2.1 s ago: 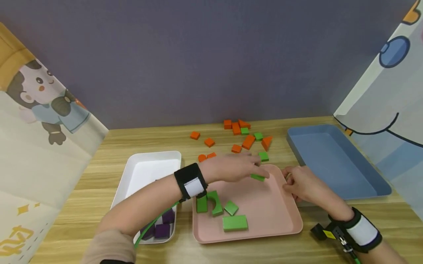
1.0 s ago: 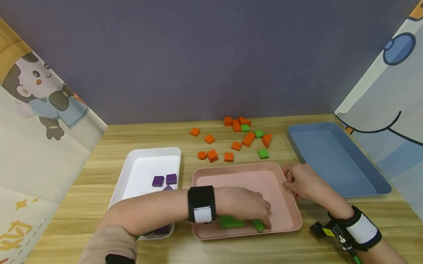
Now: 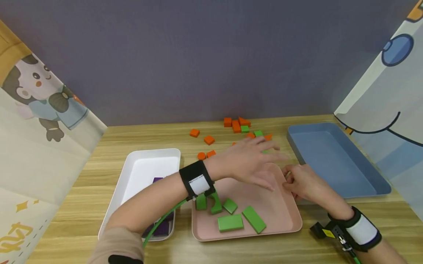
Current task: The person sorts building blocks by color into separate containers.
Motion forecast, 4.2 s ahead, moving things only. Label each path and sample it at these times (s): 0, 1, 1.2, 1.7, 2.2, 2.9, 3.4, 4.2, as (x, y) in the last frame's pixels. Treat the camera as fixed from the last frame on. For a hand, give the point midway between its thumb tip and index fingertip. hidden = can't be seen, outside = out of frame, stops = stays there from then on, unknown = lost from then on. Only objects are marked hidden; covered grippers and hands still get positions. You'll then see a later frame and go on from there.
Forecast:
green square block: (263, 155) (262, 157) (256, 158) (253, 156) (259, 184) (249, 203) (248, 202) (246, 199)
left hand: (284, 175) (268, 163) (260, 162) (258, 162) (261, 187) (249, 202) (251, 204) (260, 187)

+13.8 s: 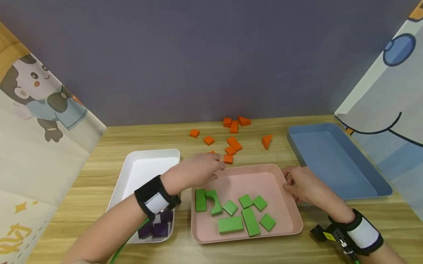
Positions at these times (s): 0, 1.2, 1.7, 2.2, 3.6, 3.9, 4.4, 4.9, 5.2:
pink tray: (246, 202) (227, 202) (221, 203) (219, 203) (216, 206) stops
white tray: (142, 194) (142, 194) (136, 193) (133, 193) (130, 195) stops
blue tray: (336, 161) hidden hidden hidden (292, 176) stops
flat orange square block: (194, 133) (194, 133) (194, 133) (194, 133) (194, 133) (194, 133) (196, 135) (203, 127) (231, 129)
left hand: (220, 179) (180, 176) (175, 176) (172, 179) (199, 124) (202, 129) (198, 140) (208, 132) (234, 136)

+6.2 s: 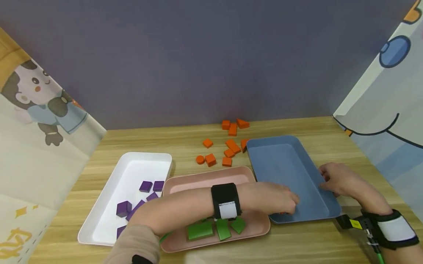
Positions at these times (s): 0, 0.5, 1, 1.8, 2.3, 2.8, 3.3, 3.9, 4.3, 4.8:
round orange block: (200, 159) (200, 159) (200, 159) (200, 157) (200, 156) (201, 145) (234, 137) (286, 175) (285, 189) (280, 199)
left hand: (284, 216) (288, 222) (286, 205) (211, 156) (202, 159) (205, 147) (241, 141) (287, 179) (286, 193) (282, 204)

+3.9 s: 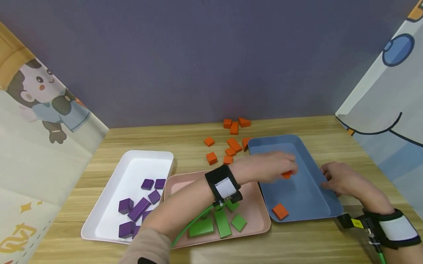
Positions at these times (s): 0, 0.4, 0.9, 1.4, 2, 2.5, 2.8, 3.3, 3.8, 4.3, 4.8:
round orange block: (287, 174) (285, 188) (281, 198) (278, 198) stops
orange cube: (211, 158) (211, 158) (211, 158) (211, 158) (211, 158) (211, 158) (214, 157) (218, 153) (256, 157) (279, 181) (274, 192)
left hand: (288, 178) (286, 192) (283, 202) (284, 204) (257, 158) (228, 159) (221, 163) (222, 157) (260, 161) (279, 182) (278, 191)

